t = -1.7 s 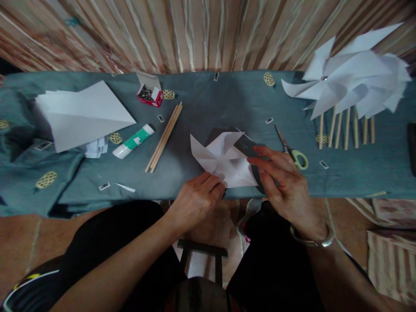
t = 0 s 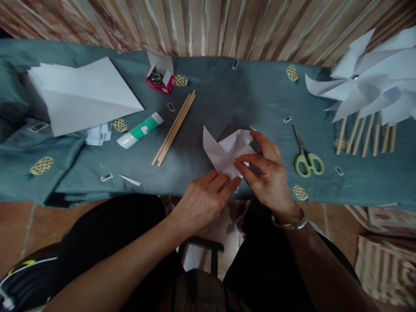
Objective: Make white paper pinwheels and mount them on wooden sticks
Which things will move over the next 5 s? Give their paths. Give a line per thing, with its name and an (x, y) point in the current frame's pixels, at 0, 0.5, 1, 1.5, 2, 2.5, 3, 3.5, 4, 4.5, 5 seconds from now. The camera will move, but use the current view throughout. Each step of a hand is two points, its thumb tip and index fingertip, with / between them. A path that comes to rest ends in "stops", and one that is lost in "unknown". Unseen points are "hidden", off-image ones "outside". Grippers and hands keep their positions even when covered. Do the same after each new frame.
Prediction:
white paper pinwheel: (230, 158) (229, 158) (230, 157) (230, 158) (230, 158) (230, 155) (228, 156) (232, 155) (227, 153) (221, 150) (225, 146)
left hand: (231, 191)/(238, 181) (231, 191)/(236, 183) (231, 191)/(235, 184) (232, 191)/(234, 184) (232, 191)/(235, 185) (235, 188)/(235, 184) (225, 175)/(228, 175) (233, 185)/(237, 176) (218, 176)/(224, 170) (205, 164)/(199, 135) (214, 159)/(190, 116)
right hand: (240, 163)/(234, 163) (238, 164)/(231, 161) (237, 163)/(231, 159) (237, 164)/(231, 161) (239, 165)/(230, 161) (234, 172)/(224, 160) (236, 173)/(226, 162) (260, 161)/(242, 150) (259, 161)/(253, 150) (244, 161)/(249, 145) (243, 155)/(253, 134)

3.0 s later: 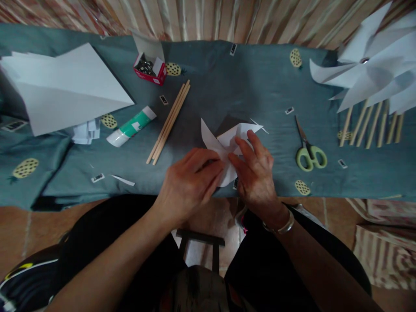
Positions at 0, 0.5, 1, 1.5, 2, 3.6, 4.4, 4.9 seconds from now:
white paper pinwheel: (227, 153) (231, 151) (226, 148) (219, 146) (224, 141) (231, 142) (176, 105) outside
left hand: (223, 173)/(227, 172) (232, 182)/(236, 173) (216, 174)/(223, 167) (203, 161)/(194, 130) (212, 156)/(184, 109) (232, 145)/(211, 112) (172, 106)/(139, 62) outside
right hand: (236, 170)/(225, 159) (261, 157)/(242, 145) (260, 157)/(253, 144) (243, 157)/(249, 140) (243, 151)/(253, 127) (245, 156)/(257, 127) (241, 125)/(239, 124) (196, 100)/(196, 101)

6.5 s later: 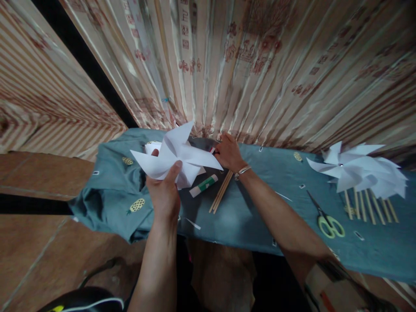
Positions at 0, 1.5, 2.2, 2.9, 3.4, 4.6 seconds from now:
white paper pinwheel: (177, 159) (183, 161) (184, 160) (203, 160) (226, 166) (262, 185)
left hand: (182, 161)/(159, 147) (186, 163)/(165, 149) (189, 163)/(167, 149) (209, 163)/(187, 148) (232, 169)/(206, 152) (265, 187)/(251, 175)
right hand: (216, 153)/(214, 152) (215, 153)/(213, 153) (223, 151)/(220, 154) (264, 195)/(261, 197) (262, 198)/(261, 195) (288, 210)/(280, 205)

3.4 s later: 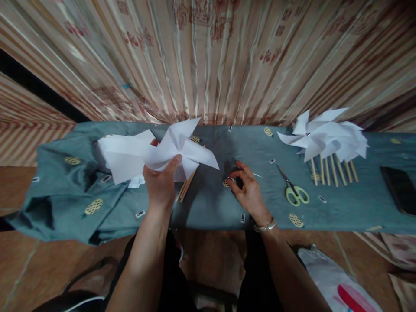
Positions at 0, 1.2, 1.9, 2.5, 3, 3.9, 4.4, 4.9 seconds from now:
white paper pinwheel: (180, 153) (222, 168) (240, 175) (240, 179) stops
left hand: (183, 156)/(157, 140) (222, 169)/(212, 159) (241, 178)/(224, 159) (243, 181)/(226, 160) (244, 182)/(226, 160) (241, 183)/(224, 161) (244, 187)/(225, 160) (243, 187)/(227, 160)
right hand: (229, 180)/(229, 178) (253, 189)/(246, 185) (249, 191)/(244, 190) (249, 187)/(244, 188) stops

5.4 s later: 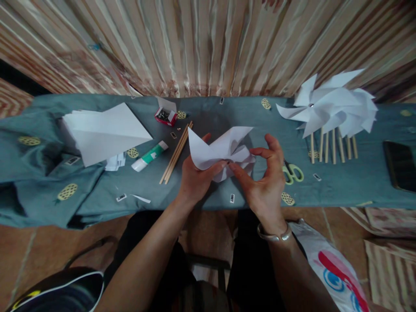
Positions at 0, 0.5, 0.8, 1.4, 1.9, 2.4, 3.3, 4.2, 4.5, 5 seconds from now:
white paper pinwheel: (225, 158) (230, 163) (229, 163) (227, 164) (227, 164) (227, 164) stops
left hand: (227, 162)/(209, 138) (231, 168)/(217, 145) (231, 168)/(225, 162) (230, 169)/(224, 163) (229, 169)/(223, 167) (228, 170)/(223, 166) (227, 168)/(223, 166) (228, 169)/(223, 166) (226, 169)/(222, 167) (224, 168)/(220, 167)
right hand: (235, 165)/(250, 152) (233, 171)/(233, 163) (230, 169)/(233, 166) (230, 169)/(231, 166) (229, 170)/(231, 167) stops

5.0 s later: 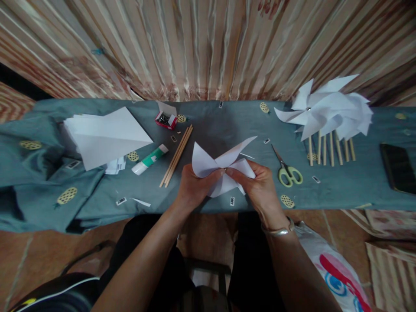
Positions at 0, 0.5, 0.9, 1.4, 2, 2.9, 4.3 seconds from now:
white paper pinwheel: (224, 169) (224, 171) (226, 169) (226, 170) (224, 172) (225, 180) (229, 186)
wooden stick: (174, 157) (174, 157) (174, 157) (174, 157) (174, 157) (174, 157) (182, 132)
left hand: (224, 171)/(220, 171) (225, 175)/(221, 173) (226, 171)/(221, 168) (227, 171)/(221, 169) (225, 176)/(221, 177) (179, 143)/(183, 140) (178, 141)/(182, 141)
right hand: (227, 170)/(228, 170) (226, 171)/(228, 172) (232, 170)/(229, 169) (237, 171)/(232, 168) (225, 175)/(229, 174) (239, 184)/(235, 184) (244, 188)/(237, 187)

